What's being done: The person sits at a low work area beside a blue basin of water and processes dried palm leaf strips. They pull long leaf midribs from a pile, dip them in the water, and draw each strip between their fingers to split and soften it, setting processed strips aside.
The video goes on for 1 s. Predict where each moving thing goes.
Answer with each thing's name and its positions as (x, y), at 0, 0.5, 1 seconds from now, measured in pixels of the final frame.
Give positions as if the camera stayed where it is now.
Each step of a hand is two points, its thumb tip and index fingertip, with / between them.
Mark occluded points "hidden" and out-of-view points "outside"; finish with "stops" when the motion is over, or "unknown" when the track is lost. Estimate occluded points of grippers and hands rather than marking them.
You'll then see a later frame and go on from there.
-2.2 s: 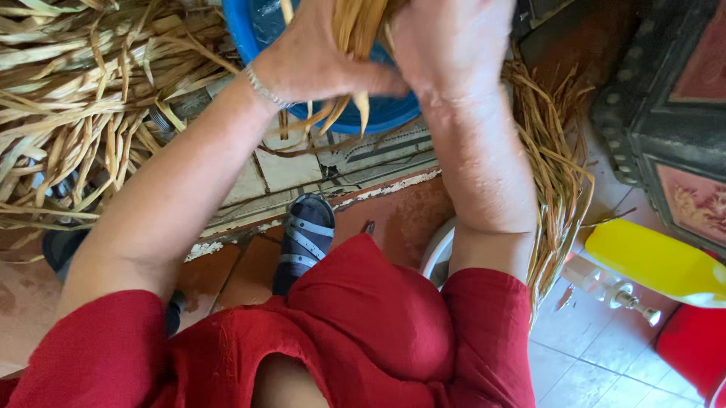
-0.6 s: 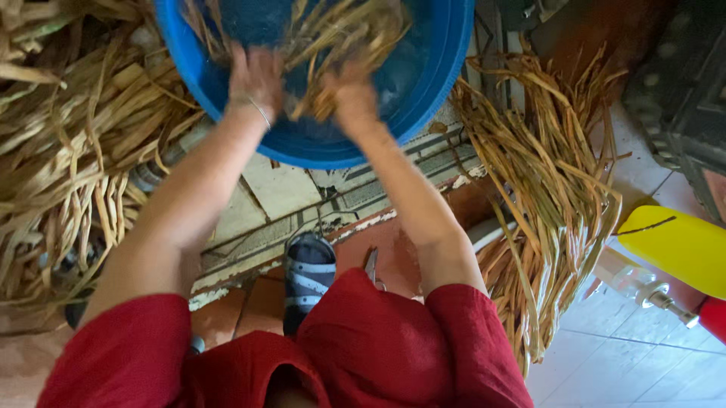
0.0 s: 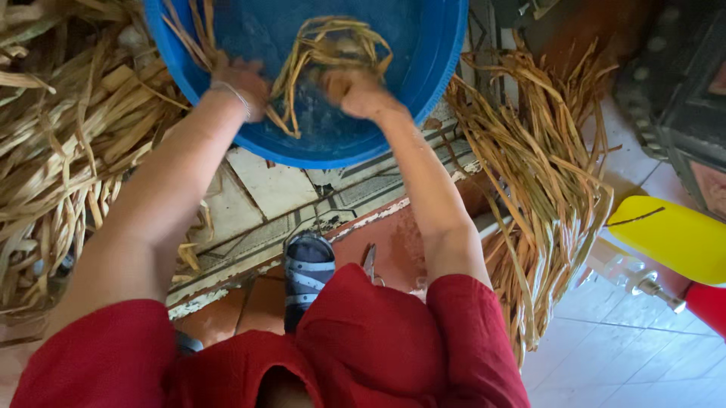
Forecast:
bunch of dried palm leaf strips: (323, 45) (525, 209) (710, 358)
left hand: (265, 111)/(282, 72) (214, 132)/(226, 112) (226, 169)/(230, 165)

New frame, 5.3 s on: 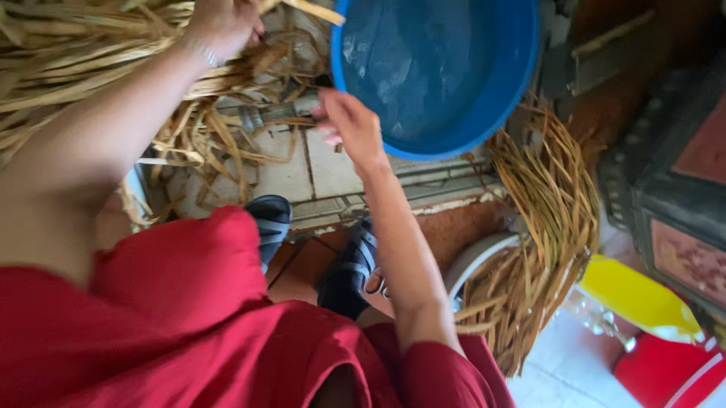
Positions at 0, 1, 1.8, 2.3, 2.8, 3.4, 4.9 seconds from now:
bunch of dried palm leaf strips: (297, 7) (352, 115) (420, 153) (369, 133) (336, 176) (325, 134) (438, 156)
left hand: (277, 1)/(285, 9) (343, 127)/(333, 123) (332, 166)/(324, 157) (232, 93)/(229, 104) unknown
right hand: (332, 95)/(321, 91) (395, 72)/(372, 75) (558, 134)/(551, 131) (586, 121)/(577, 114) (367, 77)/(360, 72) (374, 83)/(354, 78) (601, 156)/(600, 154)

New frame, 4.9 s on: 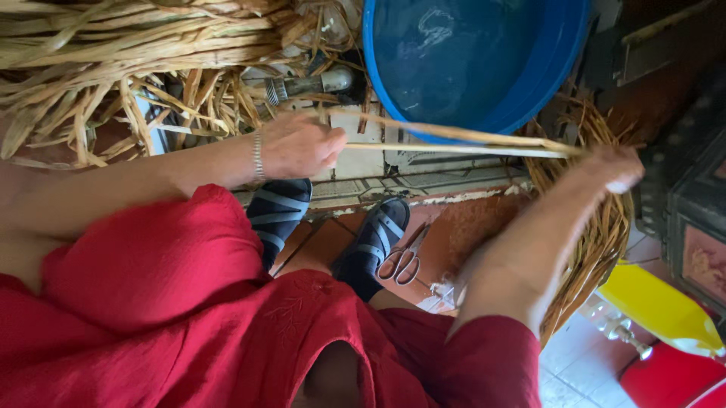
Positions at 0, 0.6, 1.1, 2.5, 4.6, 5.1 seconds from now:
bunch of dried palm leaf strips: (465, 141) (533, 159) (391, 130) (359, 83) (546, 149) (531, 110)
left hand: (334, 158)/(328, 147) (248, 42)/(255, 38) unknown
right hand: (643, 153)/(642, 150) (709, 145)/(680, 132) (440, 45)/(414, 49) (400, 36)/(378, 38) (687, 64)/(674, 66) outside

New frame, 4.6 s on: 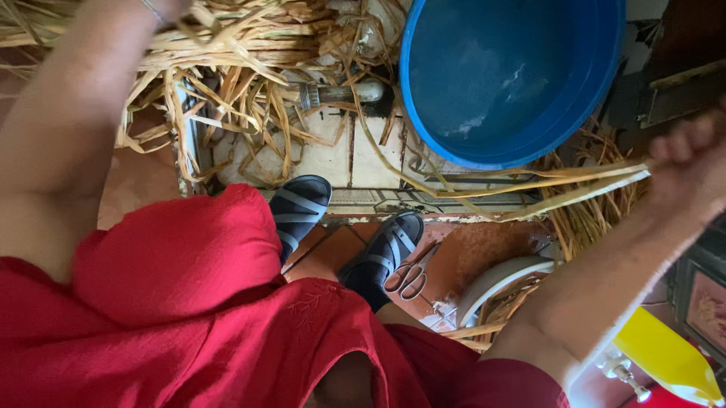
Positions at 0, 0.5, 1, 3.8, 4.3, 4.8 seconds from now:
bunch of dried palm leaf strips: (567, 185) (569, 149) (478, 89) (580, 84) (495, 107) (481, 115)
right hand: (718, 119)/(704, 120) outside/(625, 16) outside outside/(719, 39) (426, 91)/(420, 88) (434, 66)/(438, 56)

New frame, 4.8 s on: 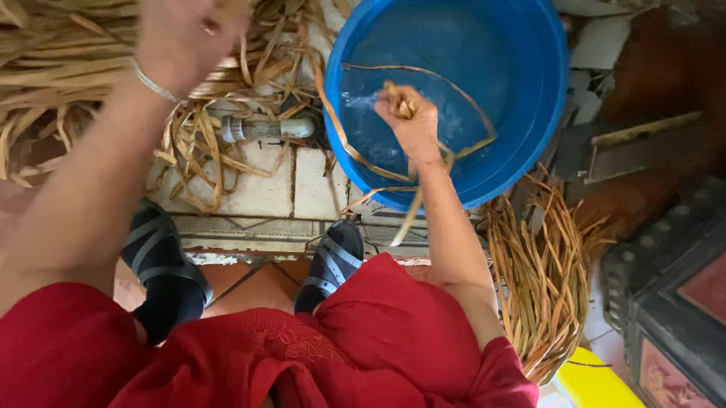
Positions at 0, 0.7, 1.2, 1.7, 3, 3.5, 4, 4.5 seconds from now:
bunch of dried palm leaf strips: (425, 153) (437, 146) (475, 142) (497, 152) (455, 139) (459, 149) (466, 150) (453, 132)
left hand: (256, 19)/(255, 14) (436, 121)/(429, 117) (458, 163)/(451, 150) (398, 199)/(391, 192) unknown
right hand: (377, 101)/(381, 90) (464, 104)/(438, 97) (557, 107)/(545, 113) (631, 143)/(626, 127) (380, 129)/(379, 121) (397, 102)/(409, 87) (385, 127)/(391, 120) (430, 86)/(424, 89)

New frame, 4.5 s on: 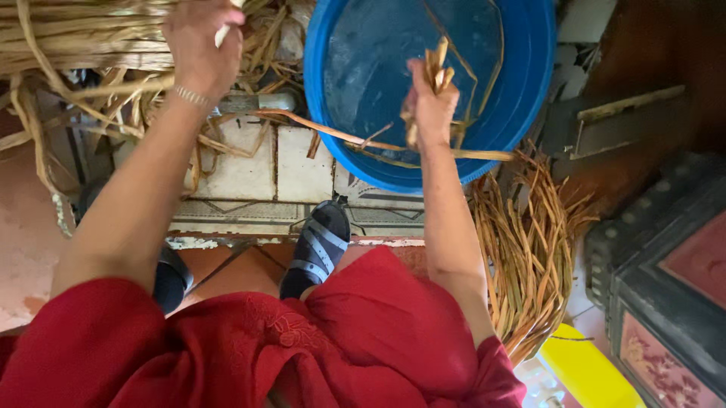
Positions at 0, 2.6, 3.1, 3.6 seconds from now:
bunch of dried palm leaf strips: (437, 108) (551, 147) (531, 131) (434, 86)
left hand: (242, 15)/(256, 6) (475, 146)/(487, 107) (372, 66)/(370, 51) (407, 68)/(421, 32)
right hand: (412, 59)/(406, 63) (684, 203)/(718, 204) unknown

